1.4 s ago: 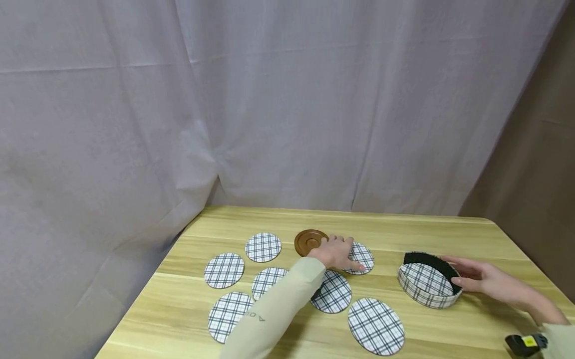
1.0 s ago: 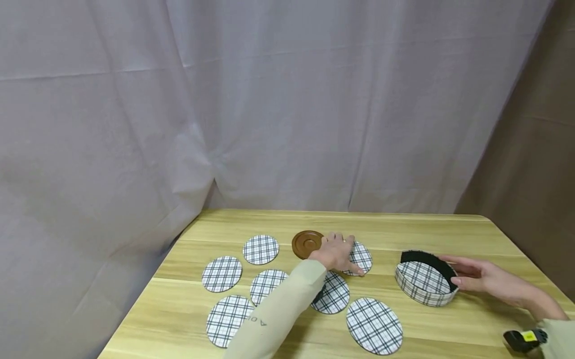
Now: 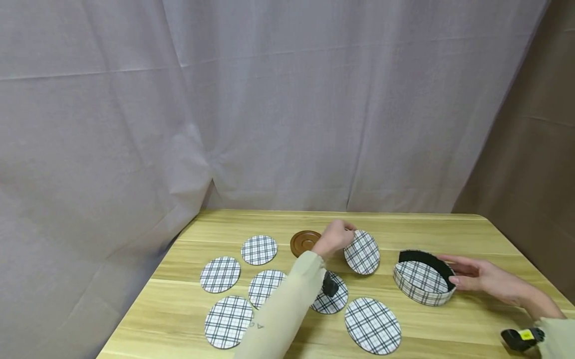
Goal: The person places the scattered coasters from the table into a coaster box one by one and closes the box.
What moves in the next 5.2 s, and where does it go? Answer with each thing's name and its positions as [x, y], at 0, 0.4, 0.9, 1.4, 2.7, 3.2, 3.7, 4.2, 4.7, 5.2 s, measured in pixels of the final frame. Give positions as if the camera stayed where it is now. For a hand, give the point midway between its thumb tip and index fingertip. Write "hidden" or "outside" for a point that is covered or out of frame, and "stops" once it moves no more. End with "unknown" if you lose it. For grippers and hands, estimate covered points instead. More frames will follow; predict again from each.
round plaid coaster: [362, 252] [379, 246] [392, 242] [412, 254] [422, 277] stops
left hand: [363, 232] [374, 230] [385, 228] [404, 237] [423, 252] [413, 265] [401, 288] [383, 304] [385, 313] [384, 313]

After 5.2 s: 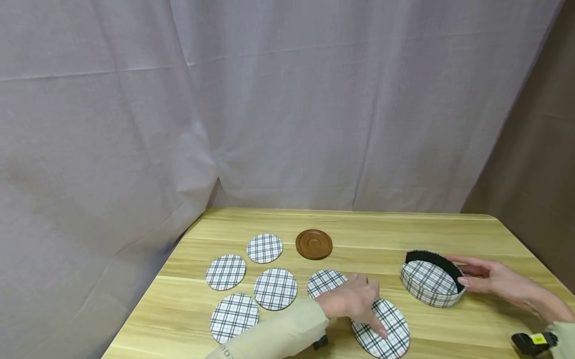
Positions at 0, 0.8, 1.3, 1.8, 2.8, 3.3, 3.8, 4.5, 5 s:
round plaid coaster: [381, 329] [392, 318] [401, 297] [411, 271] [429, 262] [434, 270] [437, 272] [430, 278] [430, 278]
left hand: [390, 314] [399, 290] [401, 272] [403, 250] [421, 243] [427, 252] [425, 255] [420, 248] [397, 253]

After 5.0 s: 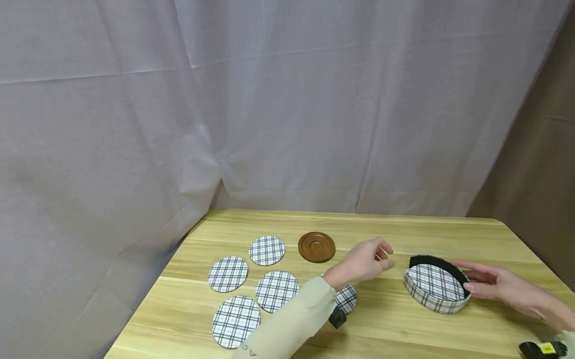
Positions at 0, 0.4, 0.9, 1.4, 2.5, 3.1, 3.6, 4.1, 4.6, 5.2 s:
round plaid coaster: [341, 296] [341, 296] [341, 296] [334, 296] [333, 294] [338, 277] [362, 259] [381, 254] [402, 254] [427, 263]
left hand: [401, 257] [383, 263] [362, 275] [350, 284] [350, 282] [344, 254] [359, 242] [374, 239] [391, 241] [415, 249]

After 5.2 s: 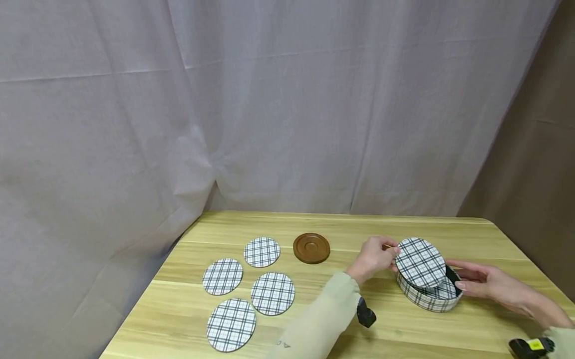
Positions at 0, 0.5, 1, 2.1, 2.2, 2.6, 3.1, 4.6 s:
round plaid coaster: [420, 262] [429, 272] [432, 276] [428, 280] stops
left hand: [408, 248] [420, 256] [421, 261] [382, 257] [379, 259] [355, 268] [321, 274] [285, 281]

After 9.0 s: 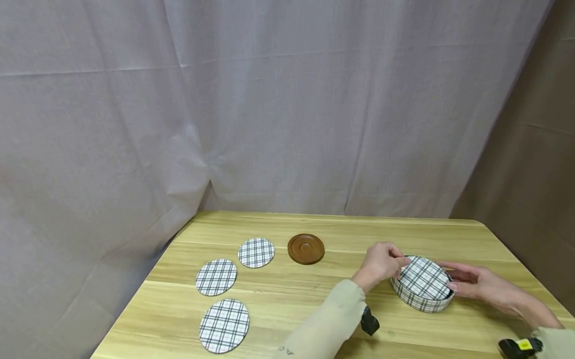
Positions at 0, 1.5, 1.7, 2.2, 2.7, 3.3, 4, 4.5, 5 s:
round plaid coaster: [225, 326] [225, 326] [225, 326] [225, 326] [225, 326] [224, 328] [227, 326] [238, 318] [261, 313]
left hand: [415, 260] [347, 267] [337, 274] [310, 294] [280, 302] [252, 308] [250, 308] [257, 293] [271, 287]

